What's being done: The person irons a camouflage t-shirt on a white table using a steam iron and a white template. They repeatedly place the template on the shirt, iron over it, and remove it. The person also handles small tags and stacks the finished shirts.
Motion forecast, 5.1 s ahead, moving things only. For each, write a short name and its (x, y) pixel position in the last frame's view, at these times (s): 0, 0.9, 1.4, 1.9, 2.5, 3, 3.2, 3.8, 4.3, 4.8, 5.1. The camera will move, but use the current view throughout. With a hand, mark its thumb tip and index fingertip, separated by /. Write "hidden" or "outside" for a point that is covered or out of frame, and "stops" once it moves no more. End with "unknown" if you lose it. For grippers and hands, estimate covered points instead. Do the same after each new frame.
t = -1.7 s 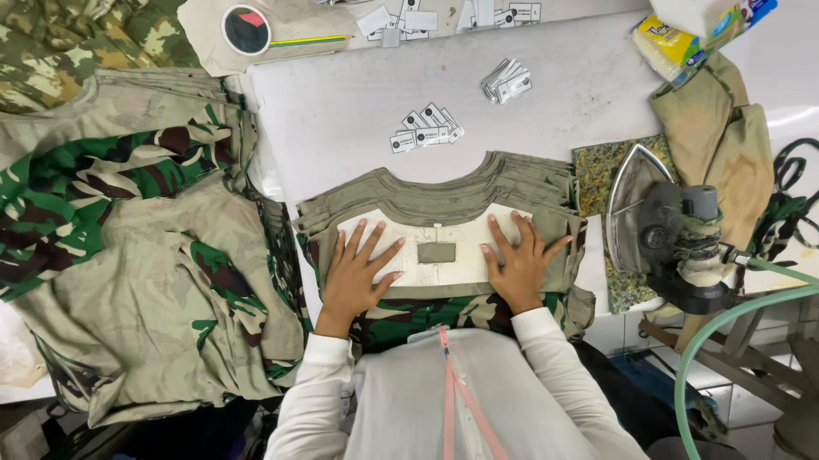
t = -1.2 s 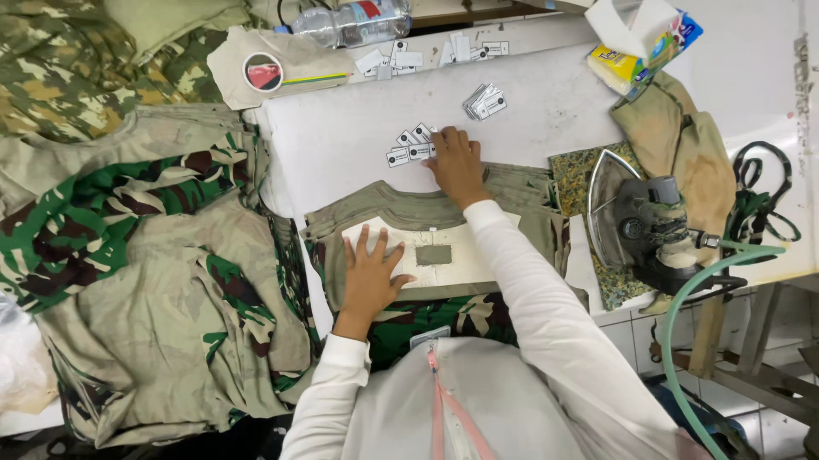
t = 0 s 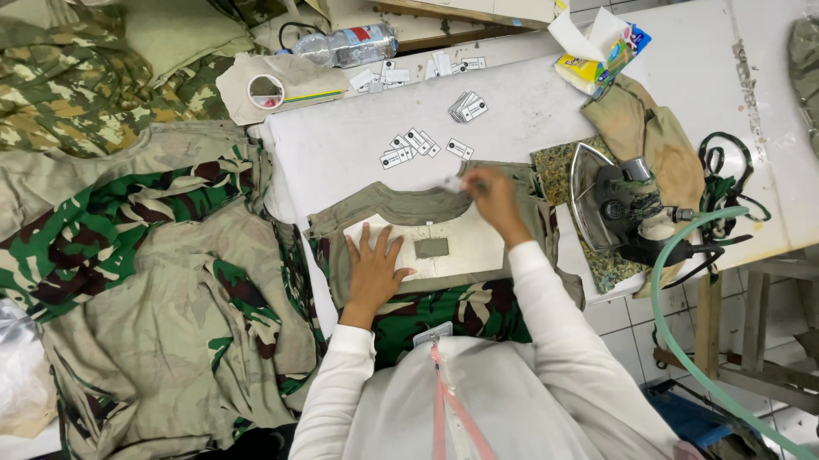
white neckline template with cutout: (431, 248) (431, 248) (431, 248) (431, 248) (431, 248) (432, 250) (350, 244) (247, 288) stops
steam iron with green hose: (621, 207) (621, 207) (618, 203) (472, 244) (460, 249) (513, 245) (512, 251) (463, 265) (610, 214) stops
small white printed tag: (453, 185) (433, 249) stops
left hand: (413, 269)/(402, 238) (417, 271)/(423, 252) (413, 273)/(424, 249) (415, 273)/(423, 252) (405, 265)/(401, 235) (375, 272)/(332, 254) (304, 292)/(244, 296) (396, 260)/(393, 248) (395, 363)/(405, 343) (388, 361)/(391, 361) (396, 366)/(391, 368)
right hand: (461, 189)/(465, 186) (443, 246)/(451, 240) (615, 182)/(644, 174) (473, 247)/(475, 218) (439, 246)/(453, 230) (507, 225)/(530, 215) (509, 234)/(531, 220) (451, 268)/(457, 244) (610, 181)/(640, 172) (514, 337)/(518, 336) (537, 345)/(535, 344)

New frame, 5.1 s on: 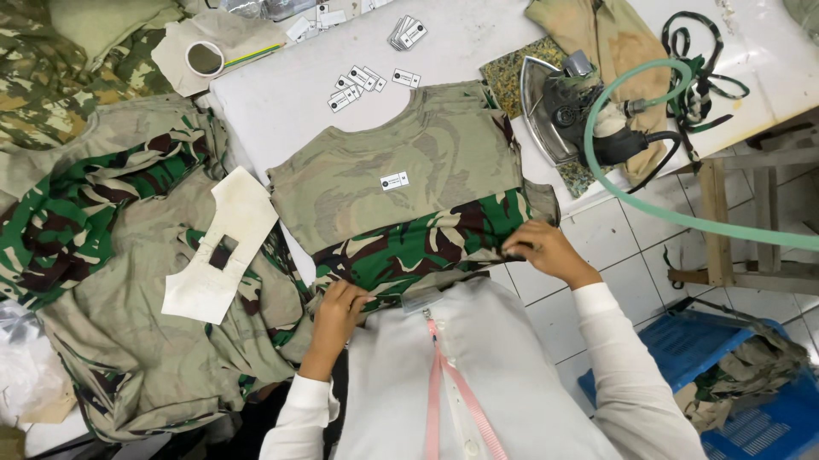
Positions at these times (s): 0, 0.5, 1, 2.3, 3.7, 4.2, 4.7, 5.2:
white neckline template with cutout: (223, 252) (223, 252) (223, 252) (223, 252) (223, 252) (238, 272) (187, 185) (399, 182)
inside-out camouflage t-shirt: (429, 266) (412, 264) (397, 199) (398, 184) stops
left hand: (372, 295)/(367, 298) (376, 280)/(367, 278) (323, 187)/(329, 183) (441, 196)/(453, 174) (328, 169)/(318, 146) (198, 303)/(175, 333) (153, 229)/(150, 224) (334, 179)/(323, 186)
right hand: (506, 250)/(504, 250) (420, 276)/(422, 257) (471, 161)/(462, 150) (497, 106)/(503, 104) (430, 160)/(419, 138) (395, 191)/(378, 174) (424, 159)/(415, 132) (465, 119)/(468, 96)

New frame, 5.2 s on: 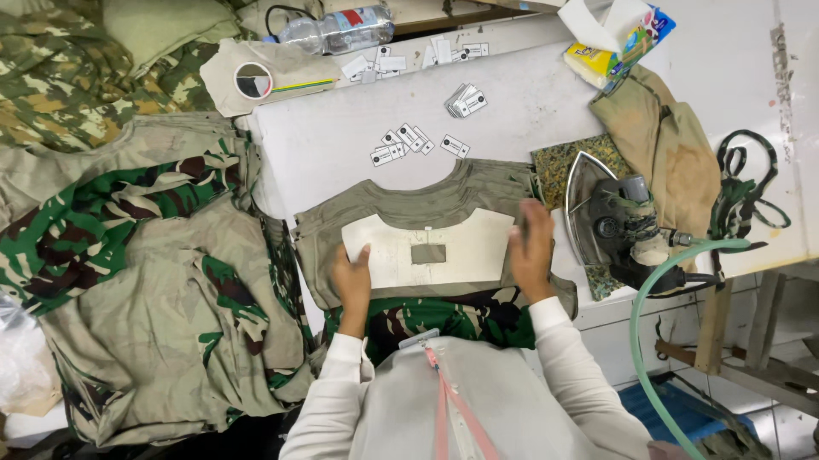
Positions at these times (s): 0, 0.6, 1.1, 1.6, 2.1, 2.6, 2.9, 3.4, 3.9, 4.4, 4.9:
small white printed tag: (454, 146) (454, 146) (454, 146) (454, 146) (454, 146) (454, 146) (454, 146) (454, 146) (454, 146) (455, 142) (422, 256)
left hand: (367, 245)/(353, 245) (401, 265)/(383, 232) (396, 265)/(382, 228) (387, 255)/(384, 228) (352, 241)/(347, 214) (400, 269)/(390, 232) (398, 266)/(389, 232) (398, 265)/(390, 232) (401, 270)/(399, 236) (406, 275)/(401, 240) (407, 275)/(409, 243)
right hand: (514, 223)/(522, 200) (462, 242)/(463, 216) (464, 241)/(462, 219) (463, 240)/(463, 217) (462, 240)/(463, 218) (462, 243)/(463, 218) (465, 240)/(464, 220) (466, 241)/(466, 222) (466, 242)/(466, 222) (449, 154)/(469, 139) (424, 249)/(421, 248)

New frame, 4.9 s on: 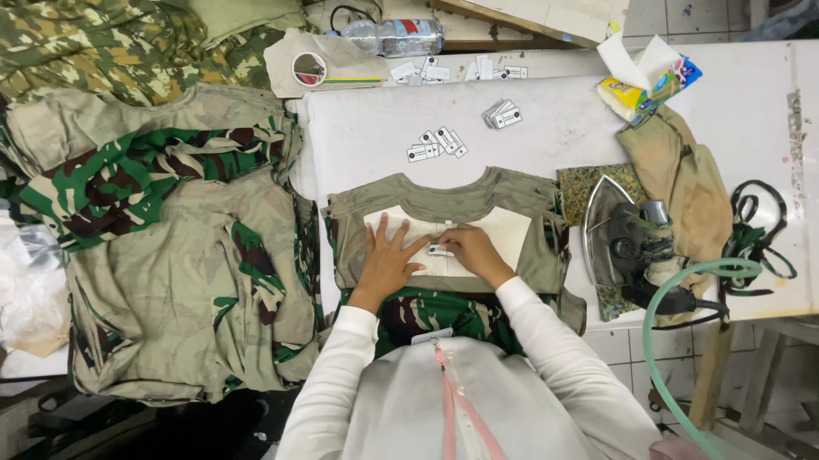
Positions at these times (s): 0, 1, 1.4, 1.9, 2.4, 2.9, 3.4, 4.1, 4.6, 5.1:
white neckline template with cutout: (444, 248) (444, 248) (444, 248) (444, 248) (444, 248) (447, 249) (255, 273) stops
steam iron with green hose: (630, 245) (630, 245) (591, 249) (484, 253) (474, 251) (525, 255) (464, 257) (629, 229) (635, 237) (635, 237)
inside-out camouflage t-shirt: hidden hidden hidden hidden hidden hidden hidden (448, 346) (443, 339) (452, 306)
left hand: (424, 267)/(430, 236) (422, 269)/(435, 245) (422, 270)/(435, 246) (425, 269)/(434, 247) (427, 268)/(434, 242) (386, 251)/(348, 230) (249, 339)/(200, 347) (380, 337)/(381, 333) (398, 329)/(393, 307) (393, 295)/(382, 287)
right hand: (443, 244)/(441, 242) (585, 205)/(631, 180) (597, 233)/(619, 214) (474, 250)/(492, 224) (459, 242)/(480, 228) (523, 242)/(545, 240) (448, 251)/(460, 239) (636, 201)/(661, 193) (492, 342)/(494, 339) (525, 293)/(529, 276)

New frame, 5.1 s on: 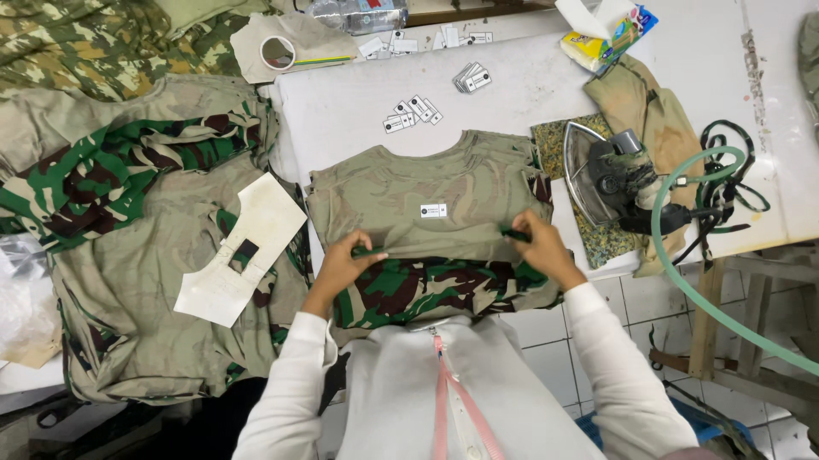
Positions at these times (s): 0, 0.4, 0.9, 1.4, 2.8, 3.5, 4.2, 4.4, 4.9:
white neckline template with cutout: (243, 256) (243, 256) (243, 256) (243, 256) (391, 197) (429, 205) stops
inside-out camouflage t-shirt: (442, 264) (432, 218) stops
left hand: (382, 257)/(370, 250) (377, 193)/(368, 174) (442, 198)/(433, 170) (361, 207)/(360, 168) (316, 208)/(308, 208) (403, 202)/(401, 178) (403, 211)/(402, 177) (404, 208)/(403, 175) (403, 202)/(402, 172)
right hand: (511, 243)/(513, 226) (491, 171)/(493, 165) (460, 193)/(458, 173) (460, 199)/(455, 177) (522, 174)/(525, 152) (470, 203)/(474, 177) (476, 190)/(478, 173) (477, 186)/(478, 174) (486, 181)/(480, 172)

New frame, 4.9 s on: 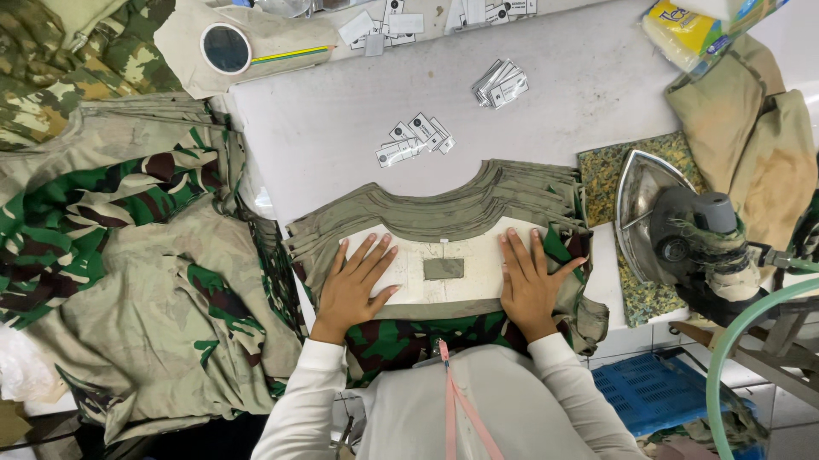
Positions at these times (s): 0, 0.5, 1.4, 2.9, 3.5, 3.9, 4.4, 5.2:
small white printed tag: hidden hidden hidden (407, 134) (441, 131) (437, 256) (439, 271) (442, 270)
left hand: (401, 286)/(399, 247) (397, 284)/(399, 248) (391, 277)/(398, 248) (421, 309)/(412, 262) (421, 309)/(411, 261) (421, 305)/(415, 260) (421, 310)/(430, 279) (422, 310)/(427, 274)
right hand: (508, 256)/(501, 236) (508, 259)/(500, 234) (496, 258)/(498, 233) (418, 146)/(414, 130) (443, 135)/(450, 129) (443, 257)/(441, 250) (450, 267)/(453, 270) (452, 271)/(461, 269)

